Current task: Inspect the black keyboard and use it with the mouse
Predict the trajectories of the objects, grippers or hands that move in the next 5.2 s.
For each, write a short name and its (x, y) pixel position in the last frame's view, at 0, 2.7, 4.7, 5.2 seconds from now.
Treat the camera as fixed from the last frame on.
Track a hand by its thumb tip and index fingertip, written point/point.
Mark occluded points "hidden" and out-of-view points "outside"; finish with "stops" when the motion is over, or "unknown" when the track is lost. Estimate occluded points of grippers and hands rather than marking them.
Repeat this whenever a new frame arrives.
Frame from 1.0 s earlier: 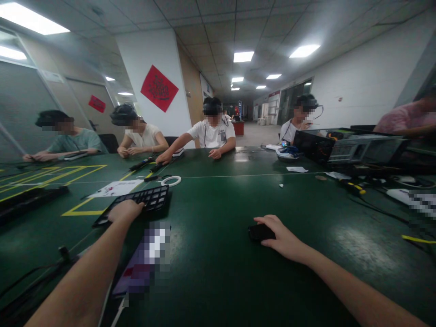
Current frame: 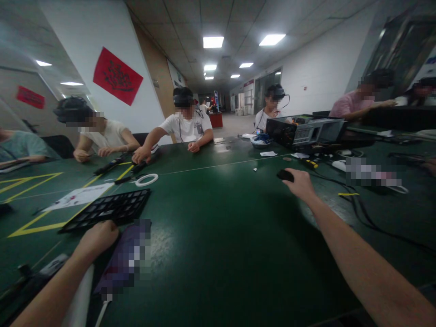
black keyboard: (110, 210) (137, 175) (242, 212) (243, 212)
left hand: (113, 233)/(115, 235) (135, 191)/(129, 197) (226, 212)/(225, 215) (227, 212)/(222, 217)

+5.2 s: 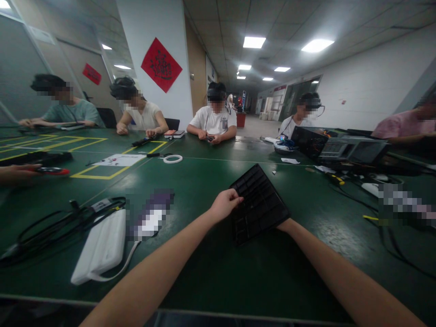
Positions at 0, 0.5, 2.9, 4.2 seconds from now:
black keyboard: (259, 203) (258, 203) (140, 180) (143, 178)
black computer mouse: hidden hidden (264, 193) (314, 195)
left hand: (243, 200)/(238, 203) (242, 198)/(237, 206) (139, 177)/(129, 184) (151, 179)/(139, 182)

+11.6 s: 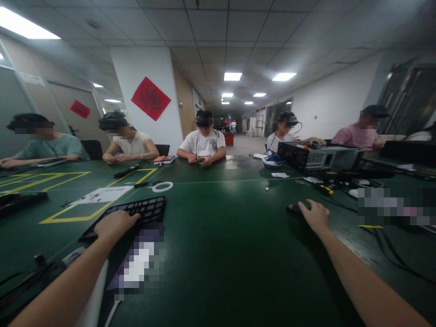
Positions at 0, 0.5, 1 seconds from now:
black keyboard: (168, 215) (131, 216) (124, 212)
right hand: (301, 203)/(307, 201) (299, 205)/(306, 203) (295, 211)/(298, 204)

